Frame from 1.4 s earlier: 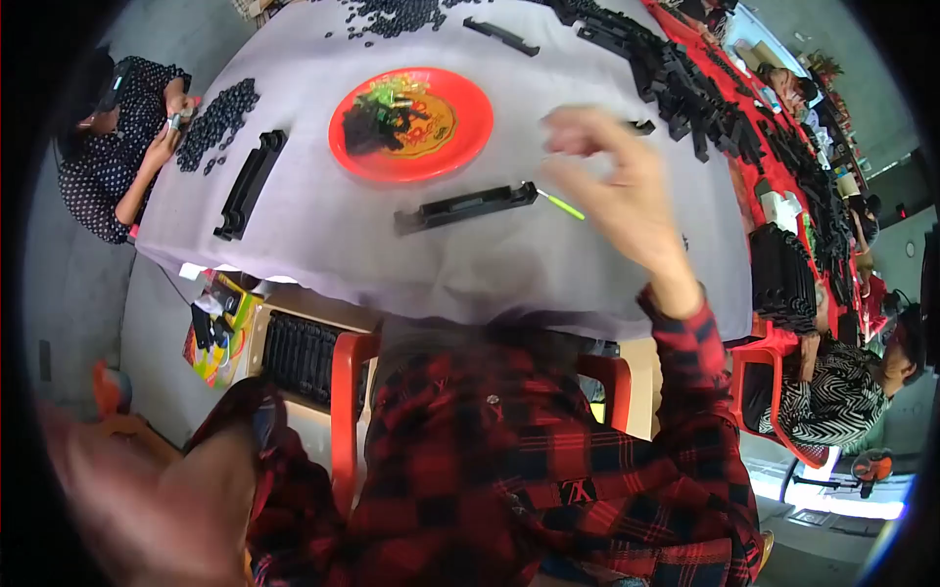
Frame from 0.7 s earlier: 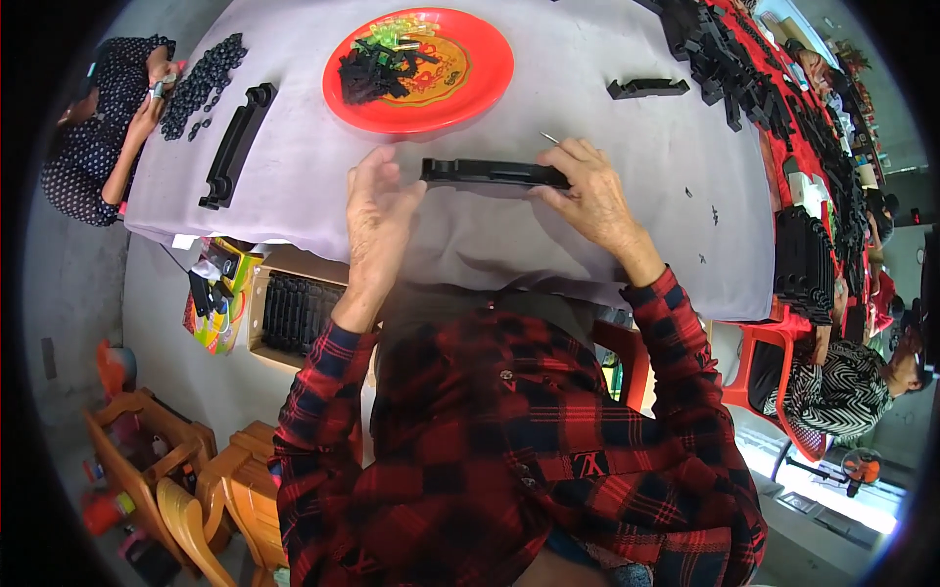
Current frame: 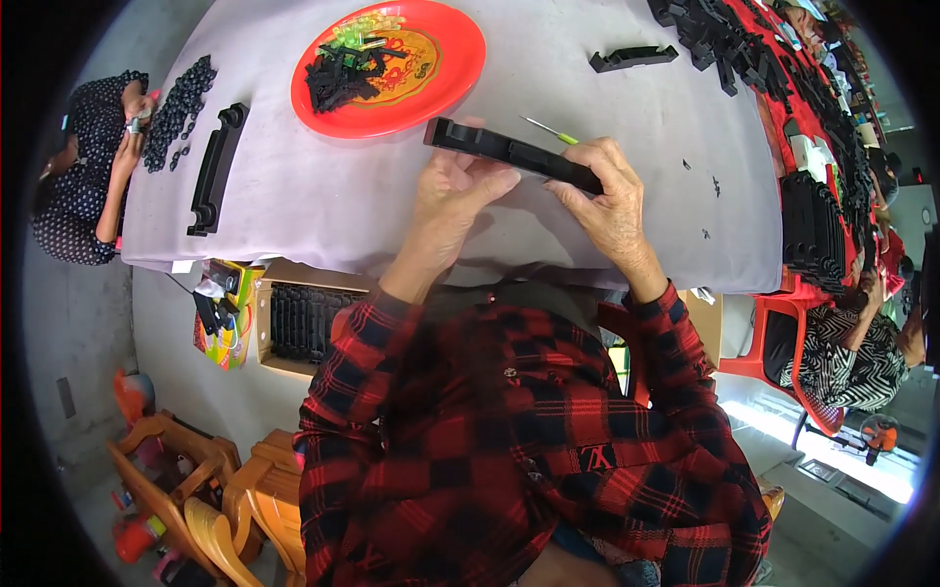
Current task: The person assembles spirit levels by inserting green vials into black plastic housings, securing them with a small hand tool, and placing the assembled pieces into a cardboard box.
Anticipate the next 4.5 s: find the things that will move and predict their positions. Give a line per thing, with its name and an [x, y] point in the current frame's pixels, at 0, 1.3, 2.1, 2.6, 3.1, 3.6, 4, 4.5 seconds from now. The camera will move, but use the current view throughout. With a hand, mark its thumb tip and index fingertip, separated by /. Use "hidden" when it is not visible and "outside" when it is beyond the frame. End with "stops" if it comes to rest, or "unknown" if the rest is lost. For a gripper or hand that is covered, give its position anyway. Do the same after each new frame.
black plastic level housing: [514, 153] [508, 161] [507, 191] [509, 195] [508, 194] [513, 196] [514, 194] [508, 187]
small green-handled screwdriver: [558, 135] [558, 135] [558, 135] [558, 135] [558, 135] [568, 134] [590, 140] [568, 120]
left hand: [506, 175]/[487, 126] [496, 155]/[509, 162] [503, 211]/[512, 190] [501, 210]/[513, 197] [504, 211]/[517, 196] [508, 209]/[518, 195] [508, 207]/[521, 192] [506, 204]/[524, 182]
right hand: [552, 186]/[567, 160] [544, 196]/[553, 166] [541, 215]/[545, 179] [546, 216]/[552, 187] [540, 214]/[542, 197] [562, 134]/[570, 129] [581, 129]/[575, 126] [597, 75]/[589, 134]

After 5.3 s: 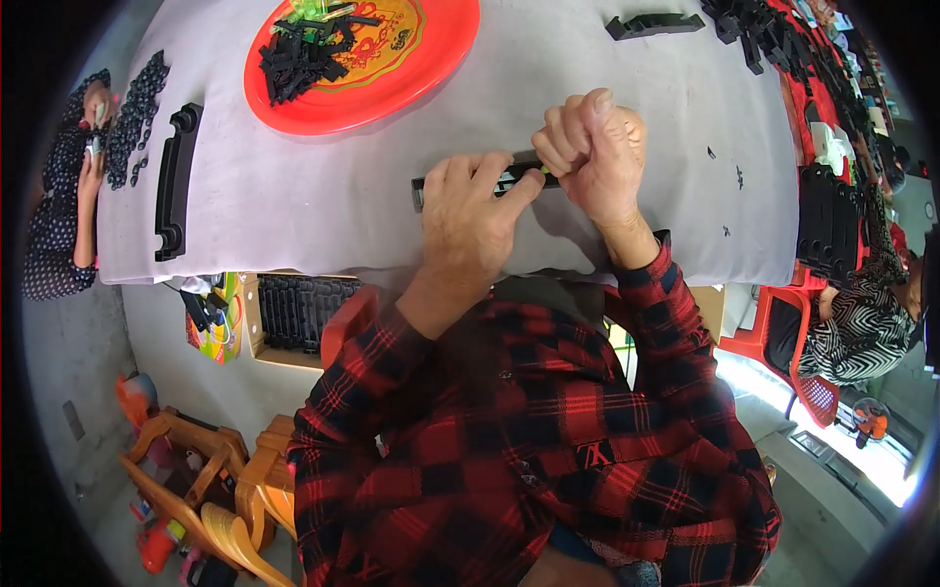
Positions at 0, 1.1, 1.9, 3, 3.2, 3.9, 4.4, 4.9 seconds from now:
small green-handled screwdriver: [573, 141] [584, 137] [590, 139] [592, 142] [615, 133] [604, 145] [603, 149] [581, 145]
right hand: [607, 86]/[591, 150] [644, 83]/[608, 147] [628, 67]/[605, 140] [615, 73]/[595, 142] [668, 50]/[639, 115] [677, 72]/[617, 136] [665, 72]/[609, 144] [634, 82]/[593, 152]

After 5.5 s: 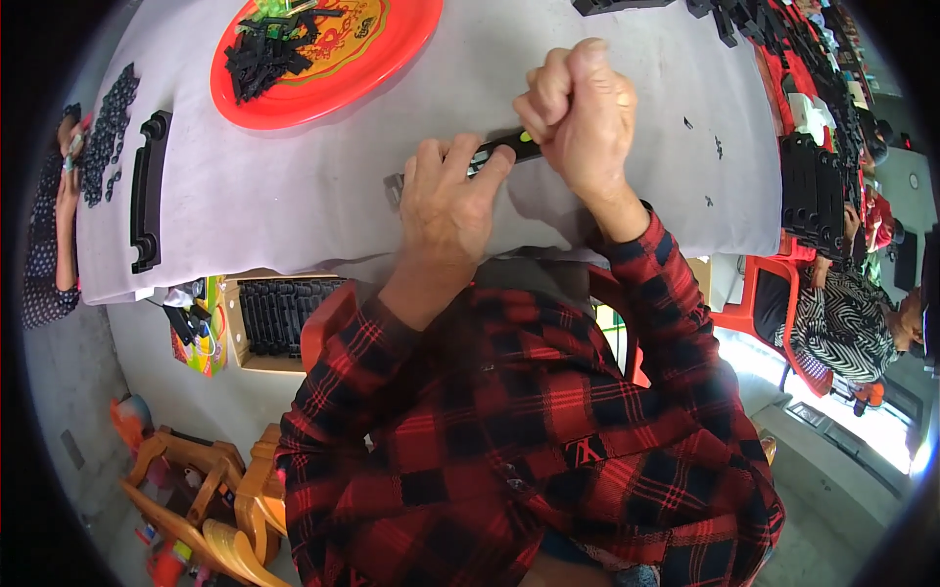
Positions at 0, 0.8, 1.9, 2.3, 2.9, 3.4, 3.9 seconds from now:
small green-handled screwdriver: [560, 109] [586, 104] [543, 114] [538, 116] [563, 111] stops
right hand: [599, 31]/[562, 113] [649, 35]/[611, 91] [564, 37]/[545, 116] [546, 35]/[533, 117] [609, 33]/[574, 100] [591, 34]/[563, 108] [623, 45]/[586, 111]

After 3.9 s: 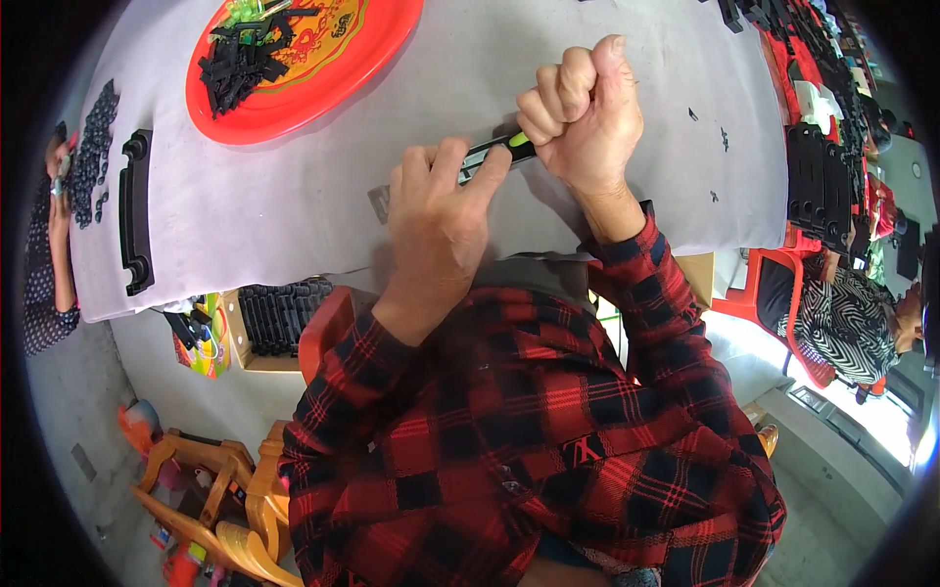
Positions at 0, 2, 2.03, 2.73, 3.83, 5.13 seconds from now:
black plastic level housing: [464, 167] [464, 169] [465, 168] [471, 166] [495, 155] [447, 167]
small green-handled screwdriver: [560, 113] [559, 112] [559, 111] [586, 105] [582, 82] [582, 82]
left hand: [477, 184]/[498, 151] [474, 188]/[495, 158] [472, 189]/[495, 157] [477, 186]/[493, 158] [427, 203]/[396, 146] [431, 199]/[403, 150]
right hand: [621, 35]/[581, 108] [613, 37]/[569, 116] [612, 36]/[568, 115] [650, 29]/[613, 92] [519, 183]/[526, 147] [474, 194]/[478, 175]

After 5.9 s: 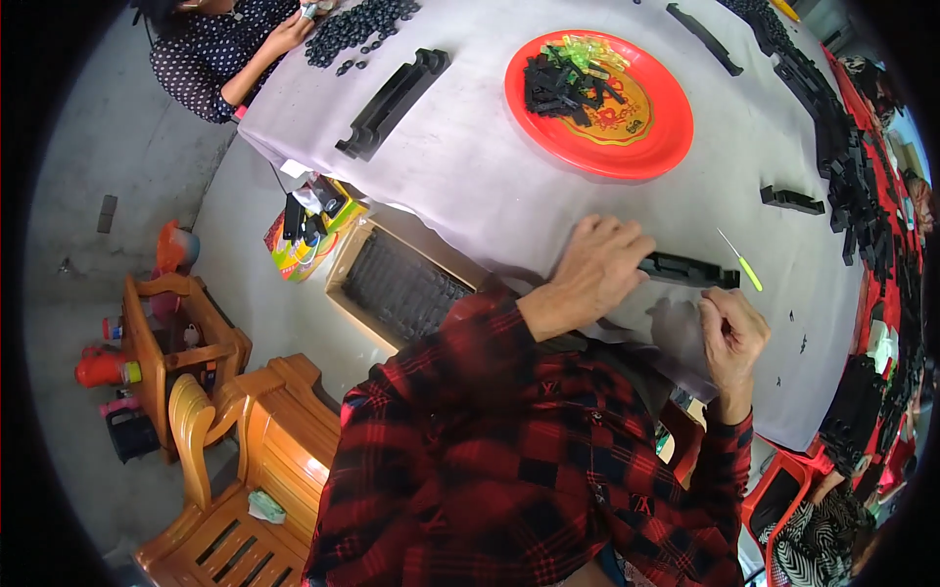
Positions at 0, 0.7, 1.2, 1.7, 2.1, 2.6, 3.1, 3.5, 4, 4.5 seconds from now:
black plastic level housing: [658, 264] [394, 93] stops
black plastic level housing: [793, 201] [793, 201] [793, 201] [796, 202] [786, 208] [667, 246] [654, 267] [655, 262] [655, 265] [662, 268]
green level vial: hidden hidden hidden hidden hidden hidden hidden hidden [617, 59] [647, 80]
left hand: [638, 278]/[650, 246] [412, 142]/[388, 128] [386, 130]/[363, 109] [490, 192]/[486, 166] [559, 218]/[564, 198] [660, 234]/[657, 208] [649, 247]/[640, 232] [649, 247]/[639, 228] [651, 259]/[647, 239] [649, 249]/[647, 238]
right hand: [698, 299]/[705, 297] [699, 303]/[701, 304] [764, 264]/[767, 262] [752, 187]/[765, 189] [746, 228]/[759, 227] [672, 355]/[672, 343] [728, 306]/[727, 283] [689, 124]/[687, 110] [621, 61]/[624, 53] [653, 86]/[655, 81]

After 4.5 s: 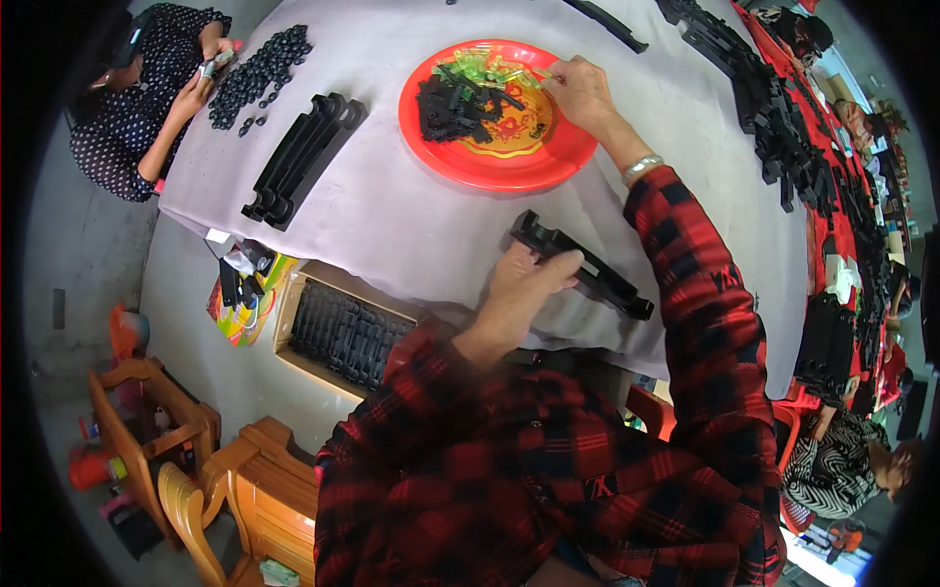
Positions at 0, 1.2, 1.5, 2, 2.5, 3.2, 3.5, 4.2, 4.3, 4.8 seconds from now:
black plastic level housing: [585, 266] [609, 252] [610, 252] [607, 269] stops
green level vial: [538, 75] [638, 269] [656, 253] [641, 271] [608, 270] stops
left hand: [567, 251]/[563, 239] [572, 289]/[573, 309] [591, 247]/[600, 214] [580, 282]/[587, 272] [587, 256]/[596, 236] [590, 269]/[601, 250] [603, 269]/[608, 250] [598, 264]/[600, 251] [598, 264]/[599, 251] [593, 262]/[593, 244]
right hand: [545, 80]/[547, 74] [649, 276]/[651, 264] [665, 265]/[667, 254] [652, 281]/[653, 266] [626, 279]/[622, 268] [620, 269]/[624, 260] [614, 282]/[621, 256] [608, 296]/[618, 264] [611, 295]/[616, 263] [633, 286]/[638, 262]

